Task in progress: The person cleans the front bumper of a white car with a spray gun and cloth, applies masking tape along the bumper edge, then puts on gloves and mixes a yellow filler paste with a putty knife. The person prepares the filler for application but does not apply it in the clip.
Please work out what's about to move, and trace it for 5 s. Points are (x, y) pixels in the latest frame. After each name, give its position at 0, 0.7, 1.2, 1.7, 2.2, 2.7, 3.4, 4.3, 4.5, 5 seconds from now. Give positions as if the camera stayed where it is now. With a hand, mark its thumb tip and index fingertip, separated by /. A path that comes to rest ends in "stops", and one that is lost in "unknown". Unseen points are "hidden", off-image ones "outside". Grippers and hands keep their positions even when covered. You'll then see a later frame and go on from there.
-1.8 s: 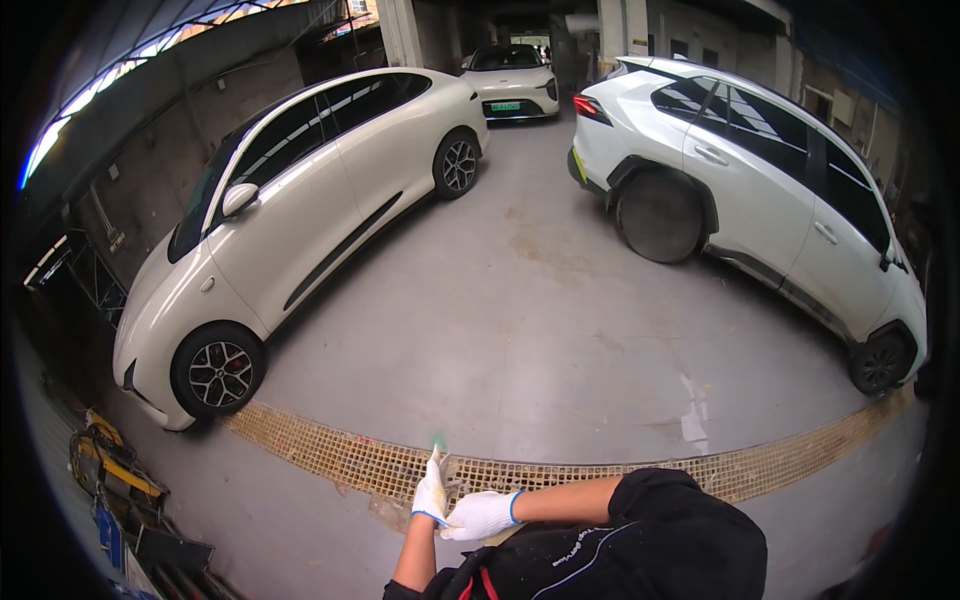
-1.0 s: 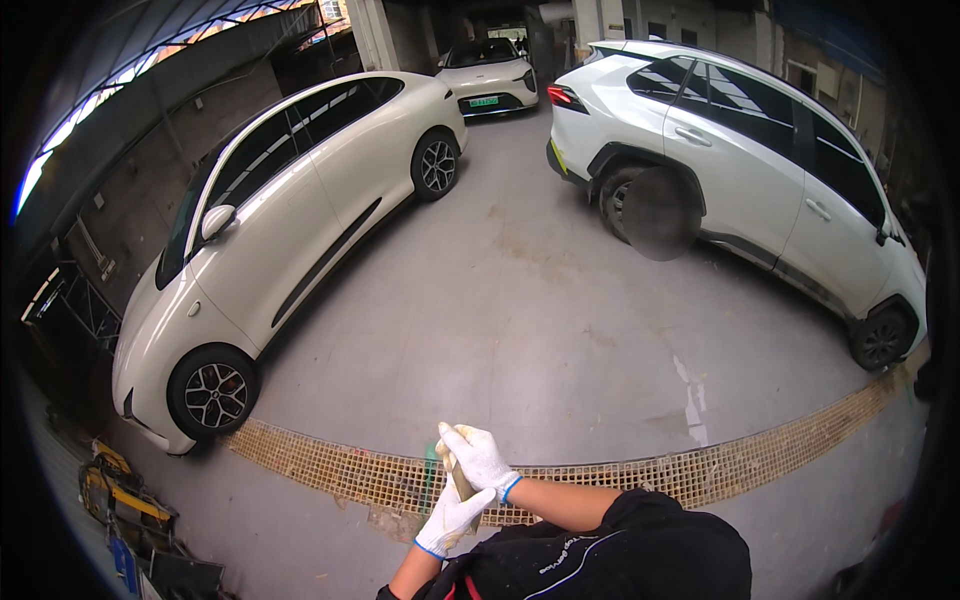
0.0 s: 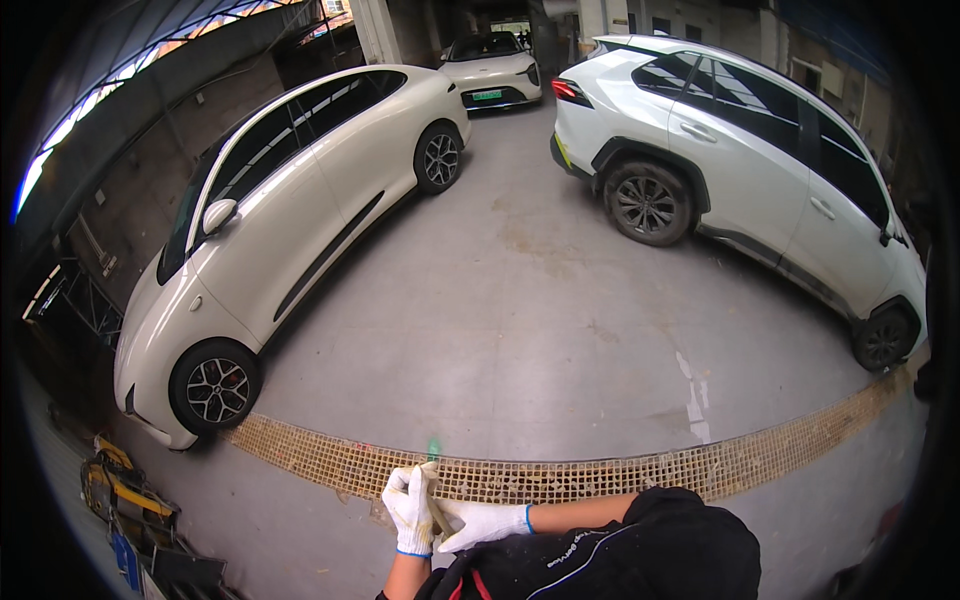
yellow plastic filler spreader: (437, 513) (461, 490) (466, 465) (462, 440) (432, 441) (428, 444) (423, 483) (448, 415) (458, 444) (453, 467)
grey metal scraper blade: hidden (419, 500) (470, 523) (471, 520) (459, 513) (414, 489) (381, 446) (366, 456) (399, 464) (383, 485)
left hand: (416, 468)/(422, 480) (396, 476)/(395, 462) (467, 513)/(476, 492) (481, 525)/(485, 489) (461, 509)/(469, 482) (411, 479)/(412, 453) (360, 453)/(376, 404) (336, 453)/(344, 432) (362, 461)/(367, 449) (391, 473)/(376, 466)
right hand: (442, 548)/(419, 517) (461, 523)/(452, 508) (461, 479)/(458, 475) (459, 467)/(457, 461) (433, 474)/(435, 472) (435, 463)/(432, 457) (417, 503)/(411, 502) (441, 431)/(429, 430) (435, 447)/(429, 438) (426, 476)/(410, 464)

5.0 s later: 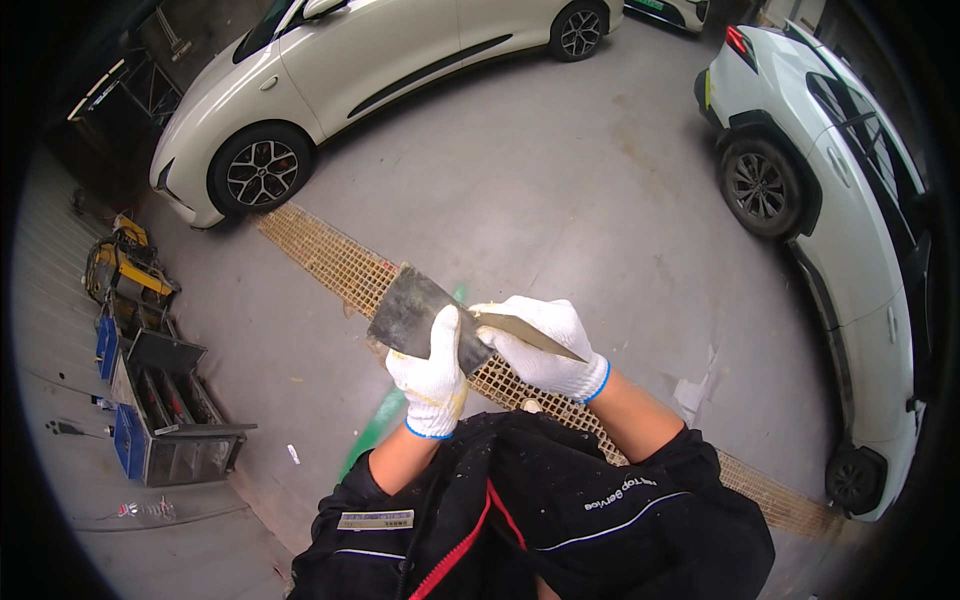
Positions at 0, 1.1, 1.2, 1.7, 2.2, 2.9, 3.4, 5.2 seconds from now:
yellow plastic filler spreader: (528, 334) (503, 318) (485, 318) (506, 386) (519, 338) (536, 279) (582, 270) (684, 386)
grey metal scraper blade: (429, 322) (436, 324) (428, 329) (430, 325) (420, 307) (411, 314) (476, 299) (689, 324)
left hand: (446, 312)/(430, 296) (454, 314)/(455, 304) (456, 320)/(444, 311) (453, 322)/(433, 301) (440, 296)/(422, 283) (428, 301)/(419, 290) (484, 294)/(478, 279) (699, 331)/(704, 342)
right hand: (490, 333)/(481, 310) (474, 320)/(469, 295) (471, 326)/(462, 307) (478, 365)/(497, 372) (490, 394)/(493, 381) (558, 235)/(539, 240) (603, 241)/(587, 244) (688, 387)/(712, 356)

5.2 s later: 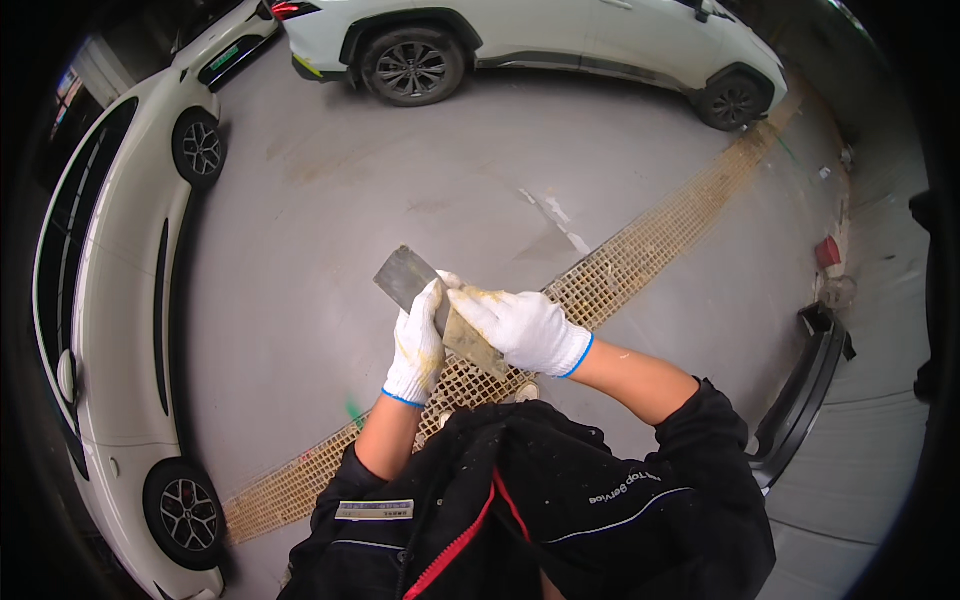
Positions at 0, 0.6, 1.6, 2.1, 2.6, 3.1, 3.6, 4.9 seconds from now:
yellow plastic filler spreader: (474, 333) (669, 269) (764, 170) (820, 183) (825, 174) (855, 178) (852, 175) (866, 156)
grey metal scraper blade: (418, 291) (645, 223) (749, 151) (807, 162) (819, 167) (842, 159) (846, 168) (857, 149)
left hand: (431, 284)/(448, 279) (656, 221)/(662, 227) (754, 150)/(760, 164) (813, 160)/(814, 172) (822, 168)/(825, 178) (846, 158)/(846, 168) (849, 170)/(850, 176) (858, 148)/(857, 151)
right hand: (480, 325)/(458, 289) (666, 268)/(673, 233) (768, 174)/(771, 160) (816, 177)/(819, 173) (826, 178)/(828, 172) (850, 172)/(851, 171) (852, 177)/(853, 173) (866, 154)/(864, 154)

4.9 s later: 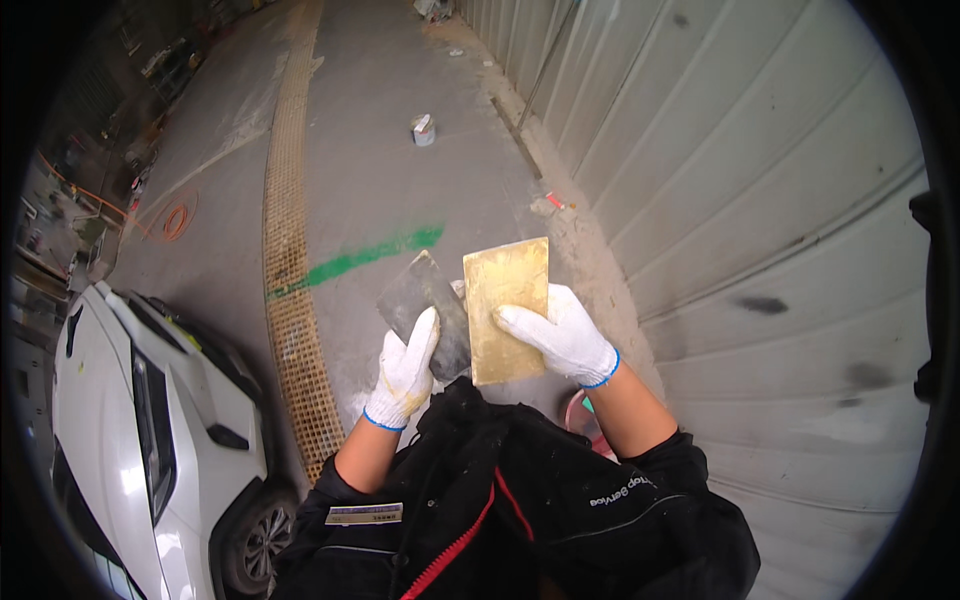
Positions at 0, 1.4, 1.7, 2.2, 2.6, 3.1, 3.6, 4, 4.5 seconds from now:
yellow plastic filler spreader: (507, 309) (411, 12) (417, 13) (402, 9) (385, 22) (381, 9) outside outside (390, 13)
grey metal scraper blade: (426, 315) (377, 28) (375, 9) (355, 17) (364, 16) (346, 16) (332, 12) (354, 12) (330, 6)
left hand: (426, 315)/(436, 289) (390, 23)/(382, 27) (386, 6)/(379, 8) (364, 10)/(355, 18) (374, 13)/(361, 14) (359, 10)/(349, 16) (334, 6)/(328, 13) (361, 7)/(357, 13) (331, 4)/(330, 7)
right hand: (503, 313)/(484, 296) (407, 12)/(407, 16) (402, 9)/(407, 16) (386, 1)/(385, 7) (370, 13)/(371, 22) outside/(365, 7) outside outside (379, 9)/(372, 17)

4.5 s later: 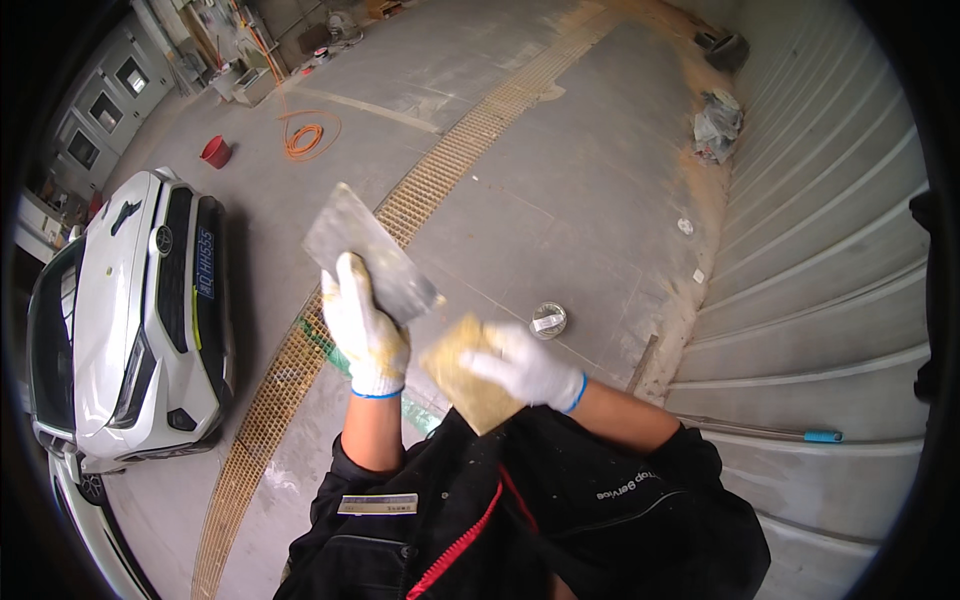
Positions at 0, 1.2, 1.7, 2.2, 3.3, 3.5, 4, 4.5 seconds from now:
yellow plastic filler spreader: (473, 375) (577, 345) (550, 328) (546, 309) (554, 321) (557, 322) (546, 312) (524, 303)
grey metal scraper blade: (370, 256) (489, 377) (533, 332) (538, 324) (531, 328) (532, 331) (516, 338) (502, 338)
round metal can lid: (549, 318) (549, 318) (549, 318) (543, 309) (533, 316) (535, 319) (519, 321) (512, 318)
small white hardener tube: (549, 321) (549, 321) hidden hidden hidden (541, 313) (516, 313) (501, 312)
metal can of yellow filler: (547, 322) (547, 322) (547, 322) (541, 312) (532, 318) (535, 321) (520, 321) (510, 317)
left hand: (368, 257)/(376, 251) (479, 361)/(490, 376) (527, 325)/(521, 323) (533, 319)/(530, 322) (528, 322)/(522, 327) (528, 326)/(523, 328) (510, 333)/(509, 338) (497, 336)/(499, 338)
right hand: (465, 344)/(449, 337) (577, 344)/(574, 346) (549, 330)/(554, 328) (549, 315)/(555, 311) (552, 321)/(547, 324) (554, 325)/(548, 328) (540, 320)/(540, 318) (522, 320)/(523, 317)

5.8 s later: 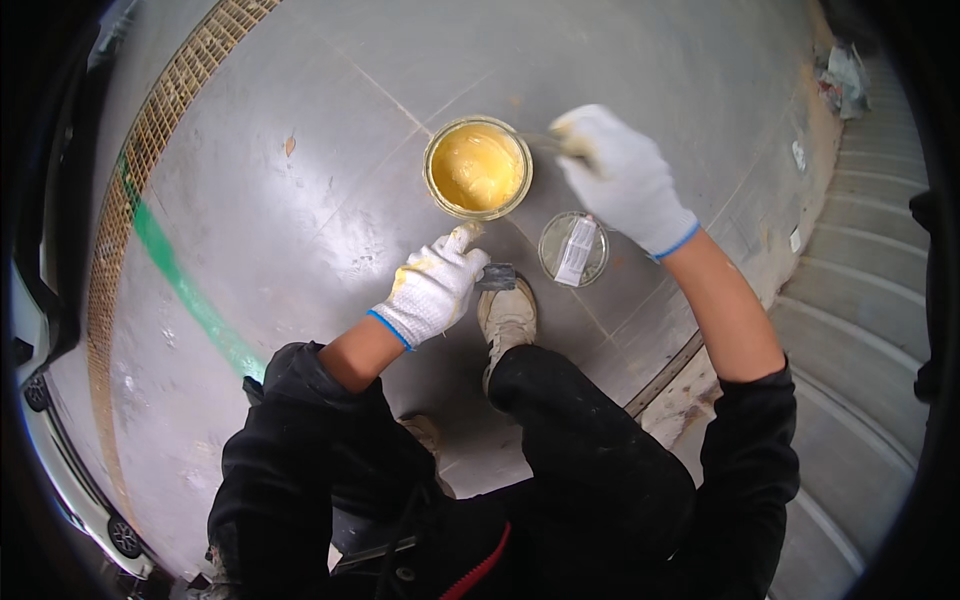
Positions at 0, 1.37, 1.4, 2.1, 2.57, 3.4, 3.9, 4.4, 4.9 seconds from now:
yellow plastic filler spreader: (552, 142) hidden hidden hidden (472, 159) (481, 164) (480, 159) (480, 154) hidden
left hand: (468, 274)/(476, 264) (450, 277)/(449, 273) (450, 277)/(449, 273) (444, 279)/(451, 269) (452, 277)/(450, 274) (444, 280)/(452, 265) stops
right hand: (573, 161)/(568, 148) (477, 173)/(472, 171) (478, 171)/(473, 170) (473, 175)/(469, 174) (490, 155)/(477, 150) (500, 159)/(488, 156) (492, 173)/(488, 171) (502, 154)/(488, 152) (488, 184)/(490, 184)

